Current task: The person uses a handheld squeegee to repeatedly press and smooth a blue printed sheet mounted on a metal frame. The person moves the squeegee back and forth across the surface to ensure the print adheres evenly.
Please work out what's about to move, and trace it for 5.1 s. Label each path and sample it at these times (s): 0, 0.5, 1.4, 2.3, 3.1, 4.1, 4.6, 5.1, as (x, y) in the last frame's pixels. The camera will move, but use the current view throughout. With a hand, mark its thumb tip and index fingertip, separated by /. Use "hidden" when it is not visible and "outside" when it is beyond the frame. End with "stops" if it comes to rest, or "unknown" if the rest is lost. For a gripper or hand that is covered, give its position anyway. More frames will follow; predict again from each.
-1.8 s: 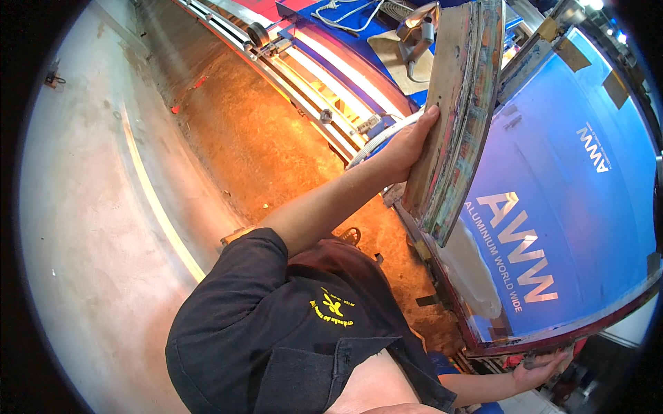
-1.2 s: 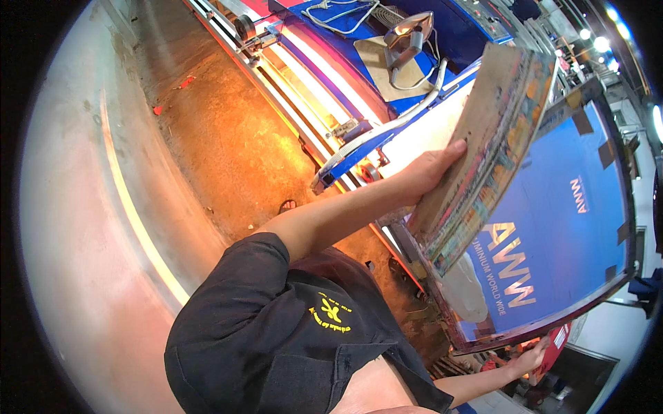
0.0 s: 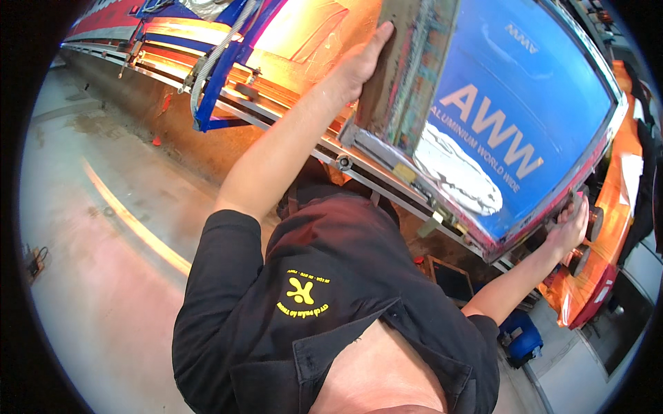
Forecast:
wooden squeegee: (406, 62) (389, 79) (215, 114) (396, 78) (472, 190) (457, 227) (469, 229) (465, 206)
blue printing screen with metal frame: (502, 103) (455, 121) (453, 132) (455, 164) (495, 179) stops
left hand: (388, 29)/(409, 46) (374, 69)/(379, 82) (194, 125)/(208, 117) (386, 95)/(380, 92) (467, 190)/(462, 172) (414, 210)/(434, 201) (431, 206)/(444, 198) (452, 201)/(437, 176)
right hand: (585, 203)/(585, 194) (537, 191)/(535, 187) (535, 185)/(533, 184) (522, 209)/(520, 208) (500, 215)/(505, 205) (480, 261)/(484, 248) (492, 259)/(495, 248) (485, 229)/(491, 225)

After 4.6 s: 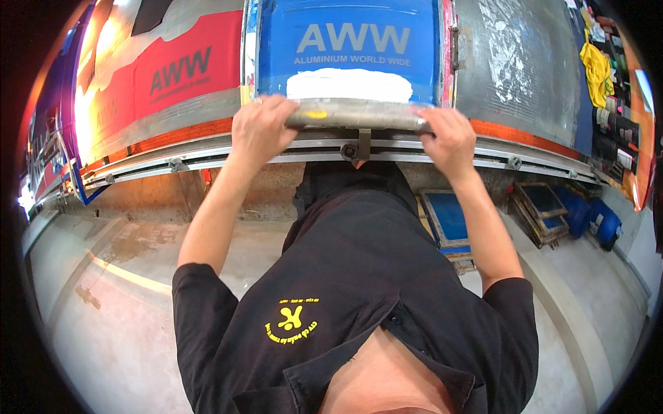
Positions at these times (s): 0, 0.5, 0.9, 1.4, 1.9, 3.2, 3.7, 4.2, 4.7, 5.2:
wooden squeegee: (354, 114) (356, 79) (356, 62) (363, 122) (365, 108) (364, 119) (399, 36) (418, 46) (390, 44) (376, 33)
left hand: (287, 126)/(292, 108) (326, 90)/(298, 74) (326, 76)/(299, 64) (302, 137)/(307, 117) (306, 122)/(310, 107) (304, 131)/(307, 112) (321, 14)/outside (255, 94)/(257, 93) (253, 99)/(257, 99) (244, 94)/(246, 92)
right hand: (427, 128)/(418, 112) (405, 88)/(419, 74) (419, 77)/(430, 67) (422, 141)/(423, 125) (425, 123)/(421, 106) (425, 135)/(428, 119) (427, 80)/(434, 76) (418, 76)/(420, 76) (391, 73)/(397, 75) (379, 49)/(386, 52)

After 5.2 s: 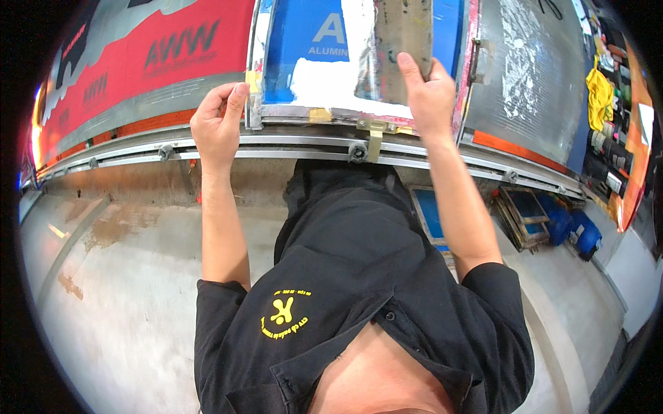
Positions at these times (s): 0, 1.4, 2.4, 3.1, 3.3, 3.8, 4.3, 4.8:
wooden squeegee: (399, 36) (369, 63) (379, 37) (387, 9) (393, 10) (386, 1) (374, 81) (368, 123)
blue printing screen with metal frame: (365, 21) (365, 21) (370, 15) (367, 15) (371, 28) (379, 21) stops
left hand: (241, 87)/(243, 84) (341, 68)/(308, 47) (361, 38)/(365, 26) (371, 7)/outside (359, 10)/outside (346, 4)/outside (326, 82)/(314, 68) (301, 133)/(303, 110)
right hand: (401, 55)/(404, 58) (431, 52)/(434, 53) (473, 37)/(477, 43) (478, 38)/(474, 41) (488, 39)/(491, 39) (441, 20)/(453, 21) (434, 93)/(428, 81) (431, 141)/(427, 125)

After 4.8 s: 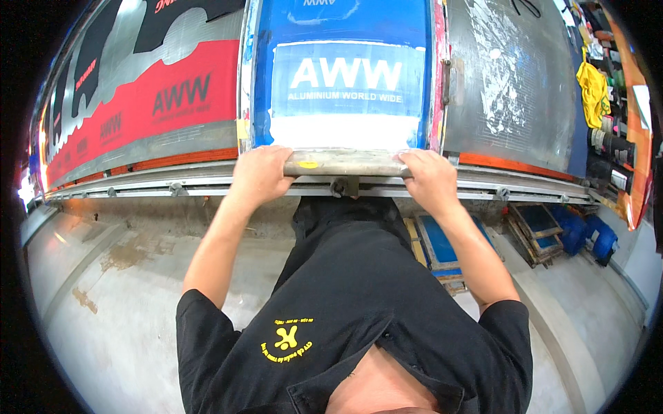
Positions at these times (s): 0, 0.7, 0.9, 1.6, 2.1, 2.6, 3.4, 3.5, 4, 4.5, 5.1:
wooden squeegee: (345, 162) (352, 45) (350, 100) (356, 36) (349, 138) (346, 111) (354, 58) (351, 106) (326, 139) (331, 137) (317, 90)
blue printing screen with metal frame: (346, 58) (346, 58) (346, 58) (346, 58) (346, 58) (346, 58) (346, 54) (351, 54) (323, 46) (328, 59) (321, 62)
left hand: (285, 177)/(285, 155) (312, 52)/(292, 49) (301, 107)/(292, 99) (314, 42)/(296, 36) (300, 143)/(291, 132) (318, 128)/(289, 105) (334, 68)/(336, 58) (323, 114)/(335, 94) (293, 149)/(311, 121) (280, 153)/(295, 127) (288, 102)/(291, 86)
right hand: (409, 172)/(403, 157) (406, 56)/(420, 51) (413, 102)/(411, 95) (405, 45)/(422, 42) (404, 143)/(405, 133) (393, 112)/(409, 97) (467, 43)/(466, 49) (469, 40)/(467, 46) (445, 34)/(445, 36) (421, 53)/(422, 55) (431, 50)/(422, 54)

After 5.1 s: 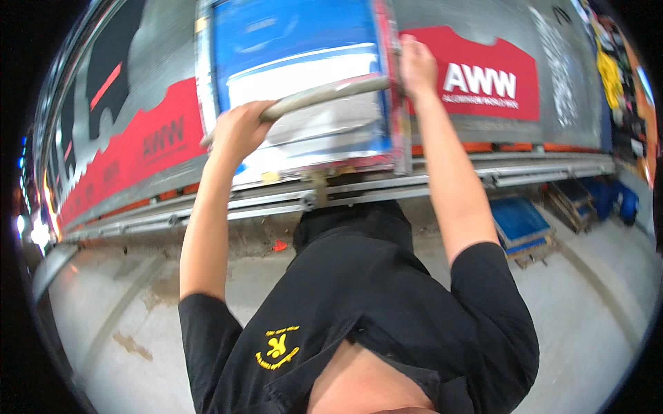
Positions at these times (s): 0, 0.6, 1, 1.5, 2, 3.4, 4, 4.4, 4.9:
wooden squeegee: (295, 103) (294, 58) (303, 121) (315, 183) (298, 54) (308, 133) (311, 132) (301, 73) (303, 60)
left hand: (269, 121)/(271, 105) (259, 77)/(241, 78) (264, 138)/(255, 124) (268, 203)/(264, 177) (262, 71)/(245, 71) (264, 149)/(259, 133) (284, 150)/(257, 141) (273, 92)/(250, 82) (284, 73)/(288, 60)
right hand: (406, 38)/(401, 45) (337, 56)/(355, 42) (358, 110)/(358, 107) (378, 184)/(367, 164) (347, 51)/(363, 39) (363, 121)/(364, 114) (351, 140)/(376, 118) (423, 35)/(427, 51) (415, 27)/(417, 35)

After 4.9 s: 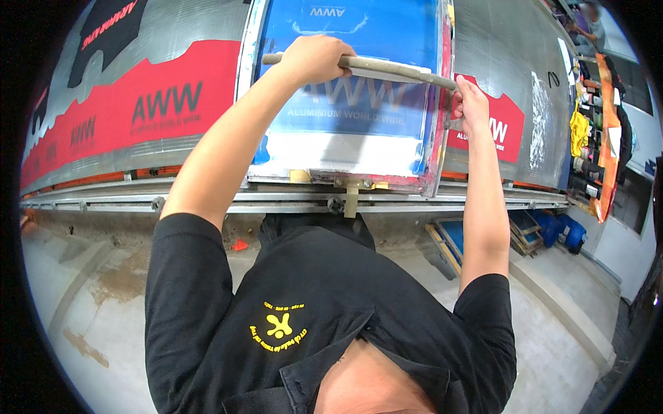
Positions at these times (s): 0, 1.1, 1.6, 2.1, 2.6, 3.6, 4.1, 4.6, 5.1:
wooden squeegee: (365, 68) (240, 149) (234, 151) (235, 66) (237, 56) (220, 117) (235, 68) (229, 88) (237, 82)
blue printing screen with metal frame: (350, 75) (237, 72) (237, 79) (228, 82) (215, 77) stops
left hand: (343, 74)/(348, 62) (202, 165)/(210, 139) (187, 163)/(203, 142) (214, 75)/(215, 65) (206, 69)/(193, 62) (185, 127)/(181, 117) (201, 83)/(192, 79) (194, 100)/(183, 94) (203, 94)/(195, 88)
right hand: (459, 77)/(455, 81) (322, 61)/(329, 61) (314, 60)/(325, 59) (338, 60)/(335, 64) (273, 61)/(292, 49) (275, 122)/(274, 111) (281, 75)/(293, 66) (276, 90)/(287, 79) (288, 85)/(290, 74)

